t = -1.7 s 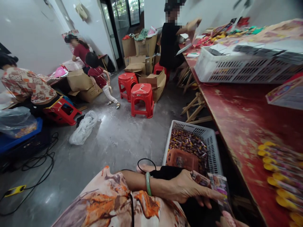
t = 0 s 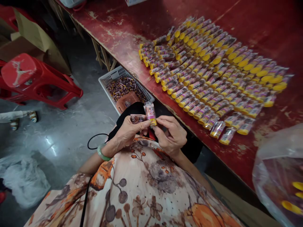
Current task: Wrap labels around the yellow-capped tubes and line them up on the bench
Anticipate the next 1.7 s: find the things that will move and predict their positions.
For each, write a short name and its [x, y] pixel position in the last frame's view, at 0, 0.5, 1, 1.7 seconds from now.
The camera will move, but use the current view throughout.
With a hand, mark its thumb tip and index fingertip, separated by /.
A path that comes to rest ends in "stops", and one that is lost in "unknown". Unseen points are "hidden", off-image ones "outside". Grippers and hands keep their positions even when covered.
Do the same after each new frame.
stack of printed label sleeves: [138, 119] [141, 121] [142, 121] [143, 115]
yellow-capped tube: [151, 115] [157, 118] [157, 119] [158, 110]
left hand: [152, 121]/[150, 124] [153, 123]/[156, 122] [153, 124]/[156, 125] [157, 121]/[154, 111]
right hand: [156, 126]/[156, 121] [162, 119]/[163, 103] [158, 117]/[160, 107] [155, 116]/[160, 106]

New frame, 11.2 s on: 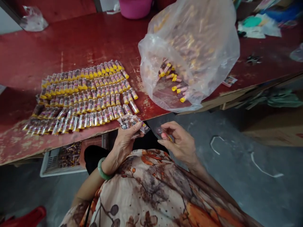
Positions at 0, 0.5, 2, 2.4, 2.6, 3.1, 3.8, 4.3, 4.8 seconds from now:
stack of printed label sleeves: [131, 124] [130, 123] hidden hidden [127, 125] [111, 135] [106, 135] [81, 133] [78, 146]
yellow-capped tube: [165, 136] [158, 134] [142, 128] [145, 131] [142, 131] [123, 135] [115, 132] [94, 121] [87, 87]
right hand: [159, 139]/[160, 128] [154, 136]/[153, 131] [145, 135]/[145, 137] [154, 137]/[148, 132] [154, 140]/[147, 139] [132, 139]/[128, 142] [124, 132]/[123, 129] [89, 118]/[92, 113] [84, 81]/[88, 84]

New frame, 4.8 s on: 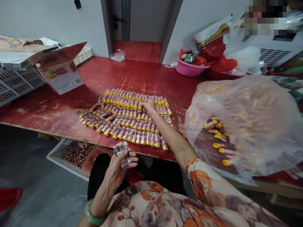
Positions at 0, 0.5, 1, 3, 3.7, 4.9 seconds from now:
stack of printed label sleeves: [122, 151] [123, 152] [120, 153] [140, 145] [170, 154] [159, 149]
yellow-capped tube: hidden hidden hidden hidden [233, 145] [185, 163]
left hand: [130, 152]/[131, 151] [131, 152]/[132, 150] [128, 152]/[127, 150] [153, 146]/[147, 143] [181, 156]/[171, 150] [171, 147]/[164, 146]
right hand: [141, 100]/[142, 104] [144, 106]/[143, 106] [142, 106]/[140, 108] [155, 151]/[154, 145] [236, 150]/[226, 144] [182, 167]/[193, 166]

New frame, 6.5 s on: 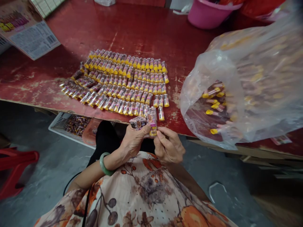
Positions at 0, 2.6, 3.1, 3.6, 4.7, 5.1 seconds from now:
stack of printed label sleeves: [138, 123] hidden hidden [145, 119] [132, 121] [133, 122]
yellow-capped tube: hidden hidden hidden [194, 122] [153, 125] [165, 132]
right hand: [157, 135]/[155, 133] [251, 70]/[250, 70] [239, 77]/[238, 79] [189, 127]/[183, 115] [147, 127]/[149, 122] [168, 129]/[165, 123]

